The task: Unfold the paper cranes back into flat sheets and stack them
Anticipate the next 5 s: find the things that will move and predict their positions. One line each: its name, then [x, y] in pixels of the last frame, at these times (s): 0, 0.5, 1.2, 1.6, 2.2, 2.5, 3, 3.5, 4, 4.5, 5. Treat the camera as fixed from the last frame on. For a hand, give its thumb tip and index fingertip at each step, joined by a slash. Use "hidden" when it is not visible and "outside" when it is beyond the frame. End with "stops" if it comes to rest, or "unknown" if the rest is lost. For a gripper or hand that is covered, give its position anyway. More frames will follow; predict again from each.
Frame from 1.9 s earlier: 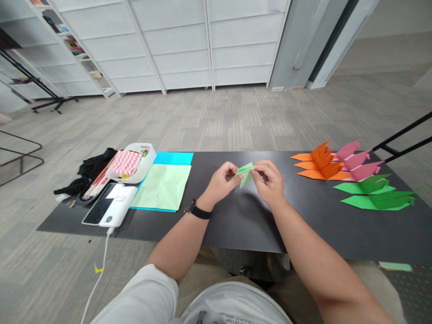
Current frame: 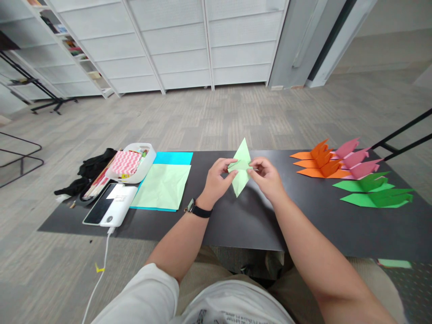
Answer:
light green origami paper: [242, 167] [241, 168] [232, 163] [243, 155] [242, 163] [247, 162] [243, 167] [231, 168] [237, 164] [242, 166] [242, 166]
left hand: [238, 171]/[238, 162] [241, 173]/[240, 162] [229, 161]/[231, 160] [233, 166]/[227, 161] [218, 160]/[217, 159] [222, 163]/[219, 156] [232, 168]/[229, 162] [216, 157]/[217, 161] [222, 159]/[223, 161] [221, 158]/[221, 161] [219, 159]/[218, 162]
right hand: [247, 170]/[250, 166] [248, 170]/[249, 170] [244, 172]/[242, 172] [257, 164]/[254, 167] [273, 155]/[271, 158] [277, 152]/[276, 156] [264, 157]/[262, 160] [254, 171]/[254, 160] [246, 168]/[254, 164] [260, 163]/[261, 161] [266, 161]/[265, 165]

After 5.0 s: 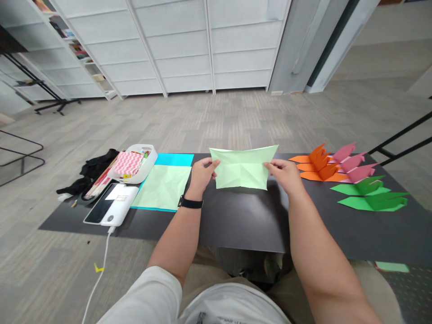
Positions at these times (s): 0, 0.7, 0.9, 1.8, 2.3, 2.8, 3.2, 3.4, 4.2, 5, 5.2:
light green origami paper: [242, 168] [243, 183] [242, 188] [245, 193] stops
left hand: [220, 161]/[218, 164] [226, 175]/[224, 172] [225, 177]/[225, 172] [249, 191]/[247, 176] [230, 176]/[222, 165] [245, 202]/[243, 180] [236, 192]/[227, 173] [237, 185]/[227, 167] [257, 215]/[251, 185] [253, 219]/[252, 217] [252, 225]/[257, 220]
right hand: [265, 164]/[264, 167] [259, 180]/[260, 173] [258, 188]/[258, 181] [251, 190]/[247, 176] [253, 186]/[251, 172] stops

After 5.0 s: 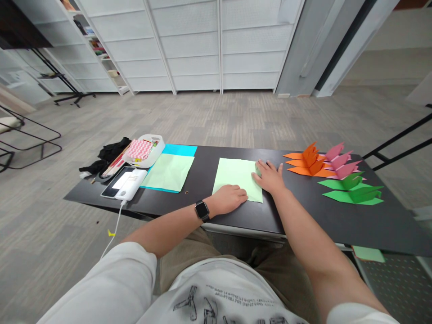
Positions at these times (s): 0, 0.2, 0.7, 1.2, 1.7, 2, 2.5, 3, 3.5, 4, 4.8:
light green origami paper: [238, 178] [238, 178] [238, 178] [238, 178] [238, 178] [238, 178] [238, 178] [238, 178] [237, 179] [237, 171] [165, 171]
left hand: [244, 202]/[244, 202] [243, 207]/[248, 204] [253, 214]/[261, 199] [252, 220]/[262, 200] [243, 212]/[254, 194] [240, 217]/[253, 202] [239, 218]/[253, 202] [237, 212]/[247, 198] [242, 200]/[238, 199] [233, 183]/[233, 184] [147, 178]/[146, 176]
right hand: [254, 173]/[255, 164] [254, 173]/[255, 164] [254, 174]/[255, 164] [254, 173]/[255, 164] [254, 173]/[255, 164] [254, 173]/[255, 164] [253, 173]/[255, 164] [253, 173]/[255, 164] [253, 173]/[255, 164] [268, 163]/[272, 151] [263, 165]/[268, 152]

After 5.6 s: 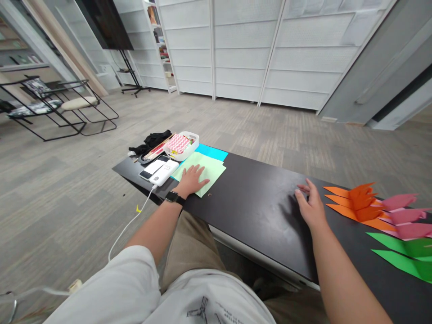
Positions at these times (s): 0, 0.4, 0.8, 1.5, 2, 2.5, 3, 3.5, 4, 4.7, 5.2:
orange paper crane: [362, 213] [362, 213] [362, 213] [362, 213] [362, 213] [362, 213] [352, 216] [265, 176] [269, 183] [269, 183] [271, 188]
left hand: [209, 180]/[204, 167] [207, 176]/[202, 166] [208, 175]/[203, 165] [208, 173]/[203, 165] [236, 171]/[239, 166] [264, 179]/[267, 180] [266, 178]/[268, 178] [266, 173]/[263, 171] [269, 179]/[267, 176] [269, 180]/[267, 177] [269, 184]/[269, 181]
right hand: [296, 191]/[305, 179] [297, 190]/[310, 178] [298, 191]/[308, 179] [298, 191]/[302, 181] [299, 193]/[294, 188] [364, 222]/[364, 217] [362, 222]/[356, 214] [276, 172]/[270, 171] [283, 177]/[285, 171] [286, 176]/[282, 172] [290, 174]/[285, 173]

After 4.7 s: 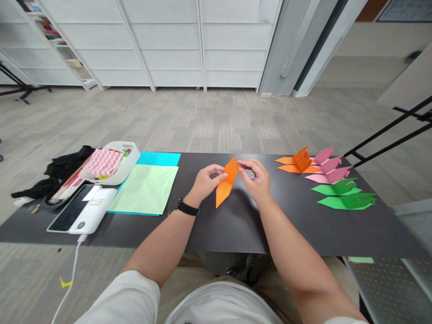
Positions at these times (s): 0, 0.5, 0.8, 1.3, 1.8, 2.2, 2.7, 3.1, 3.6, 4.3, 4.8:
orange paper crane: [227, 179] [231, 183] [229, 183] [231, 179] [226, 169] [229, 165] [227, 165] [230, 168] [227, 170] [228, 174] [234, 176]
left hand: [227, 175]/[225, 172] [229, 179]/[228, 176] [228, 177]/[227, 175] [231, 180]/[229, 176] [223, 171]/[221, 166] [222, 170]/[220, 164] [221, 170]/[220, 168] [230, 177]/[227, 171] [222, 171]/[224, 175] [225, 175]/[228, 170] [225, 177]/[228, 177]
right hand: [241, 168]/[236, 164] [244, 165]/[240, 164] [239, 167]/[238, 167] [245, 165]/[244, 169] [229, 174]/[229, 176] [230, 173]/[231, 175] [227, 176]/[228, 175] [228, 177]/[231, 176] [229, 175]/[228, 164] [234, 172]/[232, 173] [238, 170]/[234, 171]

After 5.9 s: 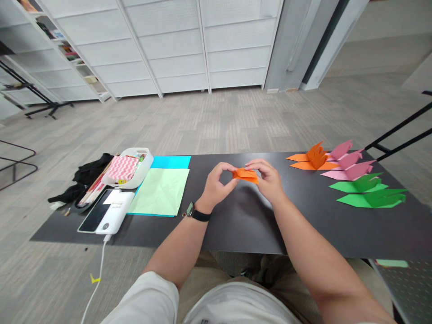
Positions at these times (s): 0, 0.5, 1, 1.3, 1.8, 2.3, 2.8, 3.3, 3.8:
orange paper crane: [246, 175] [240, 177] [238, 180] [238, 172] [237, 175] [236, 174] [238, 168] stops
left hand: [238, 178]/[235, 173] [235, 178]/[236, 178] [232, 175]/[237, 176] [238, 175]/[234, 177] [237, 177]/[237, 177] [234, 174]/[234, 174] [232, 172]/[228, 162] [233, 174]/[230, 166] [234, 176]/[234, 172]
right hand: [247, 172]/[244, 171] [246, 172]/[240, 172] [243, 178]/[239, 176] [244, 174]/[247, 174] [240, 177]/[241, 175] [245, 176]/[240, 172] [247, 170]/[246, 161] [247, 172]/[246, 172] [242, 175]/[241, 172]

